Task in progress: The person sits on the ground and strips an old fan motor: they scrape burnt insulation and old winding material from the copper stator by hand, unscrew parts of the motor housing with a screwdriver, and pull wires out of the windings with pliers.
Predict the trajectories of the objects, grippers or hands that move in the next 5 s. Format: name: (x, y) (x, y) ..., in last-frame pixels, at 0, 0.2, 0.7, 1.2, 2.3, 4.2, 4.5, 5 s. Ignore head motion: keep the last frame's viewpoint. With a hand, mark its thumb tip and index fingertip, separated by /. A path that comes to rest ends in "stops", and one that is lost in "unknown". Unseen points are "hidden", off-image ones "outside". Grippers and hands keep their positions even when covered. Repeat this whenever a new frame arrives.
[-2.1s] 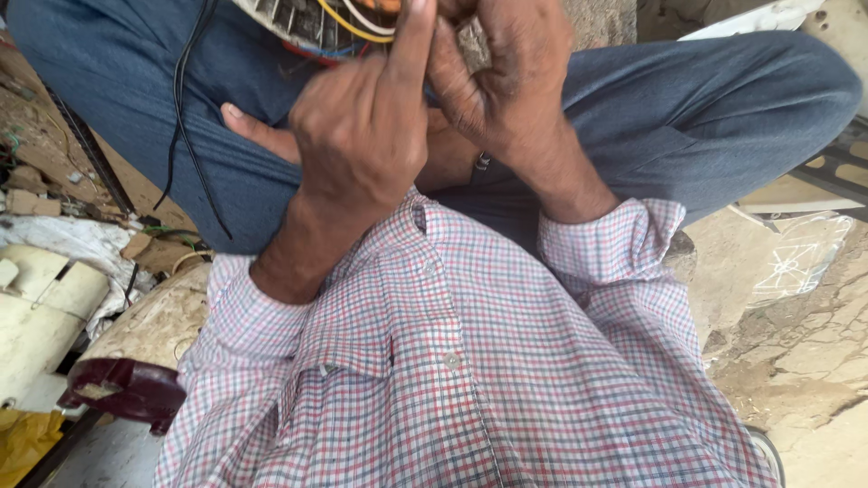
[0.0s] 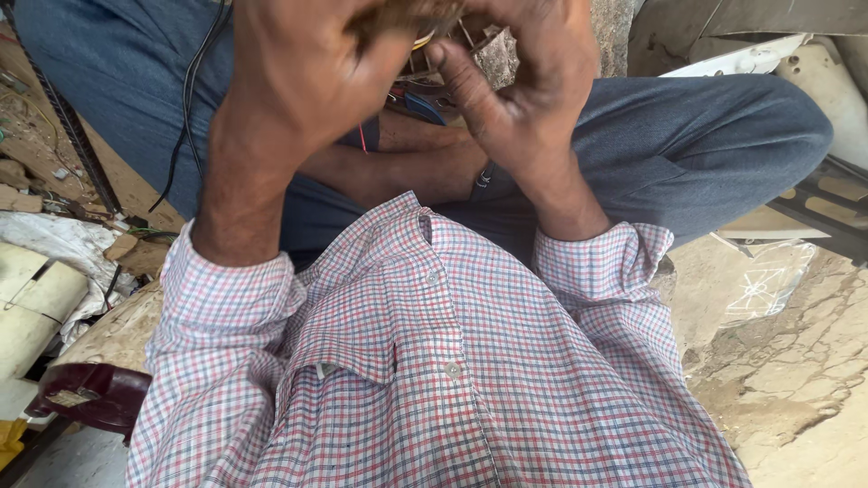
copper-wound motor stator with coloured wires: (441, 11) (450, 18) (455, 24) (458, 29) (469, 28) outside outside outside
hacksaw blade piece: (393, 19) (403, 111) (444, 120) (430, 75) (412, 89) hidden hidden hidden
left hand: (405, 7)/(416, 5) (408, 60)/(415, 36) (419, 59)/(426, 24) (408, 69)/(403, 65) (409, 54)/(407, 42) (322, 116)/(295, 112) (365, 61)/(370, 32) unknown
right hand: (432, 45)/(457, 5) (446, 44)/(475, 5) (452, 53)/(483, 16) (458, 59)/(485, 16) (450, 57)/(491, 6) (412, 31)/outside (426, 31)/outside (414, 16)/outside

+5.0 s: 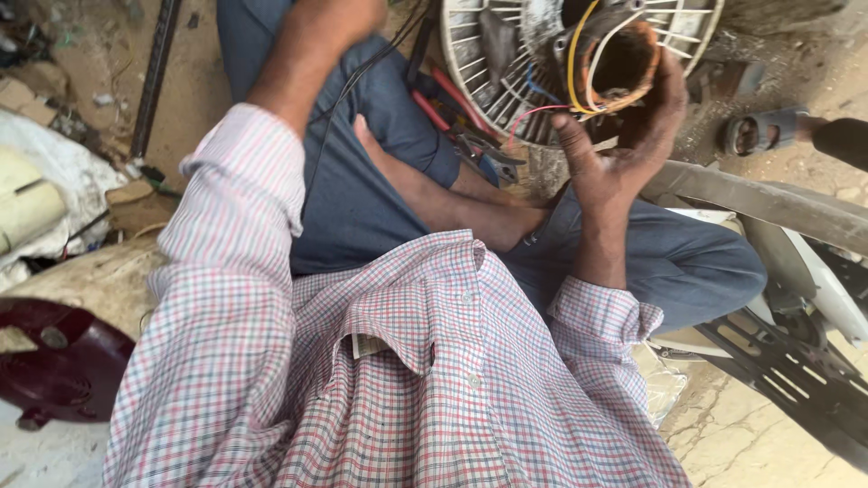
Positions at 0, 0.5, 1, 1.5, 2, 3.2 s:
copper-wound motor stator with coloured wires: (613, 61) (604, 85) (591, 88) (591, 88) (565, 87) (572, 119)
green-handled screwdriver: hidden hidden (495, 176) (509, 100) (498, 122) (492, 80)
right hand: (551, 118)/(668, 56) (571, 154)/(688, 97) (545, 181)/(545, 169) (545, 148)/(655, 96) (514, 134)/(613, 79) (520, 134)/(586, 98)

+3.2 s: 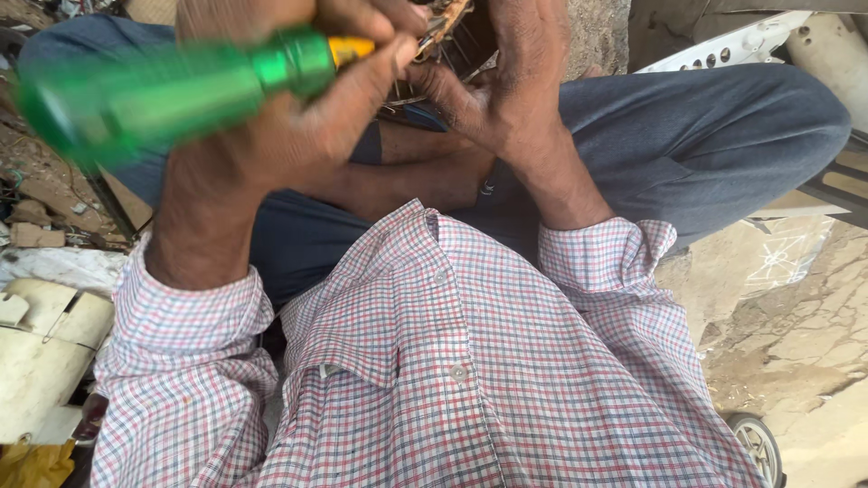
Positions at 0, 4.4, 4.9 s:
copper-wound motor stator with coloured wires: (445, 27) (421, 57) (384, 62)
green-handled screwdriver: (251, 75) (242, 199) (242, 198)
left hand: (382, 54)/(372, 40) (327, 146)/(295, 104) (316, 297)/(269, 94)
right hand: (399, 75)/outside (454, 113)/outside (392, 70)/(390, 17)

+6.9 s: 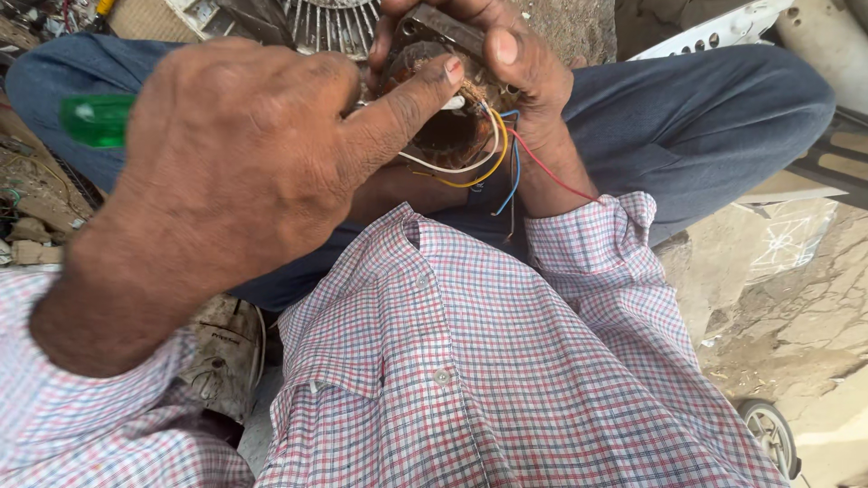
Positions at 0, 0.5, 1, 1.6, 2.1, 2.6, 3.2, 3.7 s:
copper-wound motor stator with coloured wires: (448, 89) (441, 88) (427, 92) (409, 94) (425, 97) (470, 88) (469, 76) (448, 115)
green-handled screwdriver: (115, 121) (72, 109) (117, 181) (228, 248) (384, 82) (395, 109) (354, 132) (375, 183)
left hand: (429, 186)/(442, 74) (388, 150)/(409, 82) (371, 152)/(418, 83) (378, 146)/(414, 66) (341, 96)/(369, 60) (434, 77)/(415, 32) (434, 52)/(416, 23) (428, 123)/(393, 31)
right hand: (509, 44)/(402, 20) (494, 58)/(399, 20) (481, 44)/(426, 4) (464, 30)/(422, 1) (500, 13)/outside outside/(419, 23) outside (557, 83)/(380, 6)

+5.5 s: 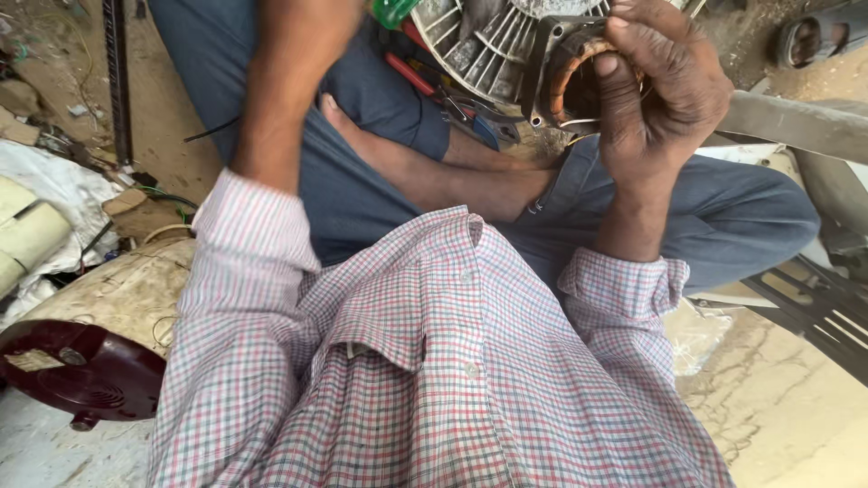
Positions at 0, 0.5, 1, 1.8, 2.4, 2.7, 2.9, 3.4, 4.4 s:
copper-wound motor stator with coloured wires: (586, 79) (588, 76) (595, 75) (588, 53) (586, 54) (593, 52) (589, 60) (593, 59) (587, 47)
hacksaw blade piece: hidden hidden hidden (584, 116) (570, 138) (539, 77) outside (592, 37) (604, 2)
right hand: (600, 53)/(614, 30) (600, 67)/(616, 45) (585, 96)/(619, 58) (599, 100)/(623, 71) (592, 103)/(619, 76) (584, 101)/(624, 73) (580, 102)/(620, 80) (579, 79)/(663, 2) (585, 38)/outside

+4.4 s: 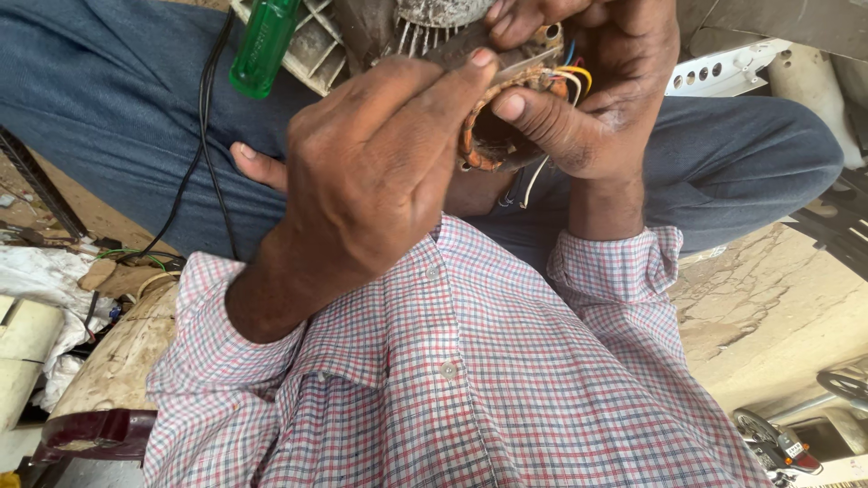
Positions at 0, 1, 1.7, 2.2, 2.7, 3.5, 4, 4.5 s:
copper-wound motor stator with coloured wires: (505, 102) (487, 100) (490, 103) (494, 104) (490, 92) (479, 101) (477, 93) (501, 107)
hacksaw blade piece: (505, 70) (475, 60) (477, 70) (470, 65) (382, 62) (398, 66) (382, 59) (412, 40)
left hand: (446, 109)/(472, 63) (414, 112)/(441, 60) (431, 104)/(453, 58) (416, 99)/(434, 54) (457, 114)/(435, 47) (459, 109)/(434, 36) (440, 91)/(431, 41) (473, 66)/outside
right hand: (498, 95)/(561, 1) (485, 84)/(549, 1) (485, 85)/outside (492, 83)/(546, 15) (477, 92)/(488, 54) (475, 90)/(464, 81) (484, 89)/(496, 92) (475, 90)/(511, 74)

